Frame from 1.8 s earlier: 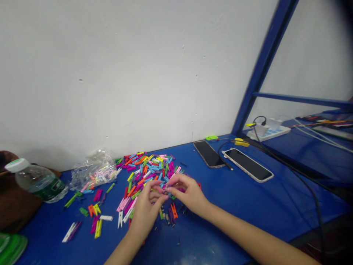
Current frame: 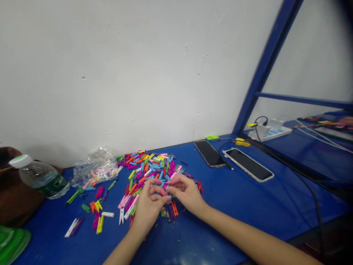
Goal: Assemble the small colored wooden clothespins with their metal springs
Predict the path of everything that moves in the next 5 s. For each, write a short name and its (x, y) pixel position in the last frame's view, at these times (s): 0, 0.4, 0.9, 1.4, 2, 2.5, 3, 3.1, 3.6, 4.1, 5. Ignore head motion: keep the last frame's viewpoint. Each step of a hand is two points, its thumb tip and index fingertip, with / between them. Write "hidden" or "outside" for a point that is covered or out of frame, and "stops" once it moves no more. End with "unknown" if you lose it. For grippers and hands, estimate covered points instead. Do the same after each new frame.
left hand: (172, 197)/(161, 184) (168, 190)/(160, 180) (167, 192)/(160, 179) (166, 192)/(151, 169) (167, 195)/(158, 172) (165, 194)/(164, 177) (167, 197)/(164, 182) (168, 199)/(164, 186) (168, 198)/(162, 189) (160, 182)/(155, 177) (161, 185)/(165, 203)
right hand: (167, 189)/(171, 186) (169, 184)/(174, 181) (167, 191)/(174, 186) (166, 192)/(172, 188) (167, 190)/(173, 188) (167, 190)/(173, 189) (166, 193)/(172, 191) (166, 194)/(172, 192) (167, 194)/(172, 191) (167, 194)/(172, 196) (167, 197)/(170, 199)

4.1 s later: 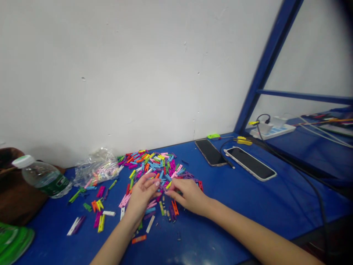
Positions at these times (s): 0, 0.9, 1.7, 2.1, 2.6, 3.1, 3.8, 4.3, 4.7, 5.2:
left hand: (160, 182)/(155, 176) (161, 184)/(165, 203) (159, 185)/(164, 202) (157, 186)/(163, 200) (157, 187)/(163, 200) (159, 187)/(165, 201) (160, 186)/(166, 205) (165, 187)/(166, 207) (167, 189)/(169, 202) (169, 189)/(173, 194)
right hand: (167, 193)/(172, 195) (167, 197)/(170, 198) (166, 195)/(170, 198) (166, 194)/(170, 198) (166, 194)/(170, 198) (167, 194)/(170, 198) (168, 196)/(170, 197) (165, 208)/(166, 188) (165, 217)/(160, 187) (165, 217)/(162, 186)

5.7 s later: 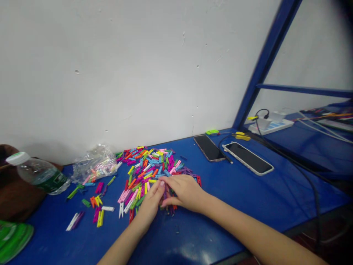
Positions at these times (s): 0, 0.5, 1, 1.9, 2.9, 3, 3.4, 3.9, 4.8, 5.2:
left hand: (165, 182)/(170, 181) (166, 183)/(169, 183) (165, 181)/(167, 193) (170, 189)/(173, 203) (169, 186)/(172, 202) (167, 185)/(168, 202) (167, 187)/(168, 201) (168, 188)/(171, 201) (170, 188)/(173, 200) (167, 186)/(171, 197)
right hand: (161, 209)/(160, 180) (160, 209)/(160, 181) (162, 212)/(160, 182) (164, 220)/(170, 191) (164, 215)/(170, 190) (164, 209)/(172, 188) (168, 194)/(171, 183) (170, 177)/(175, 190) stops

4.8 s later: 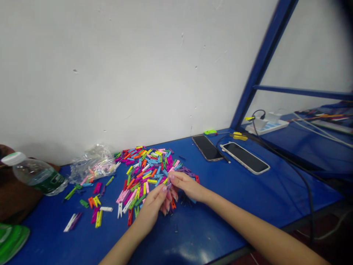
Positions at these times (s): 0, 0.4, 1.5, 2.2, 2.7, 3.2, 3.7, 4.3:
purple wooden clothespin: (168, 185) (167, 184) (166, 181) (166, 183) (168, 186) (170, 177) (176, 166) hidden
left hand: (169, 187)/(172, 200) (166, 185)/(170, 197) (167, 184)/(171, 192) (168, 185)/(170, 194) (169, 187)/(170, 195) (158, 180)/(162, 181) (165, 196)/(162, 193) (163, 196)/(161, 193)
right hand: (170, 177)/(172, 188) (168, 177)/(173, 188) (165, 178)/(170, 191) (166, 180)/(171, 191) (166, 182)/(171, 193) (168, 177)/(174, 188) (177, 170)/(179, 169) (172, 200)/(172, 200)

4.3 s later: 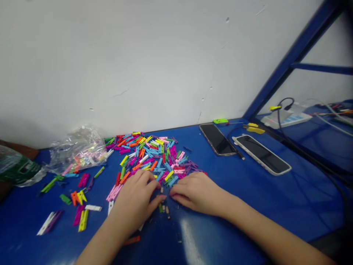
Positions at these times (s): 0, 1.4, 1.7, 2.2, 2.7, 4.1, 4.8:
left hand: (163, 195)/(161, 190) (177, 211)/(177, 208) (179, 216)/(177, 211) (169, 201)/(169, 201) (168, 202)/(165, 202) (169, 200)/(165, 198) (164, 197)/(166, 192)
right hand: (174, 201)/(173, 199) (178, 189)/(177, 187) stops

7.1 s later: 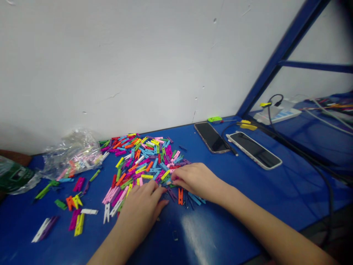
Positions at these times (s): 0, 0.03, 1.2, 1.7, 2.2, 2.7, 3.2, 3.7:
small metal spring: hidden hidden (155, 179) (158, 181) (162, 184) stops
left hand: (164, 200)/(166, 193) (164, 200)/(166, 194) (156, 179)/(155, 173) (159, 182)/(157, 177) (163, 186)/(159, 181) stops
right hand: (174, 183)/(175, 181) (174, 183)/(175, 181) (172, 185)/(169, 179) (174, 179)/(171, 176) (174, 180)/(172, 179) (179, 192)/(178, 189) (180, 172)/(167, 165) (174, 176)/(175, 171)

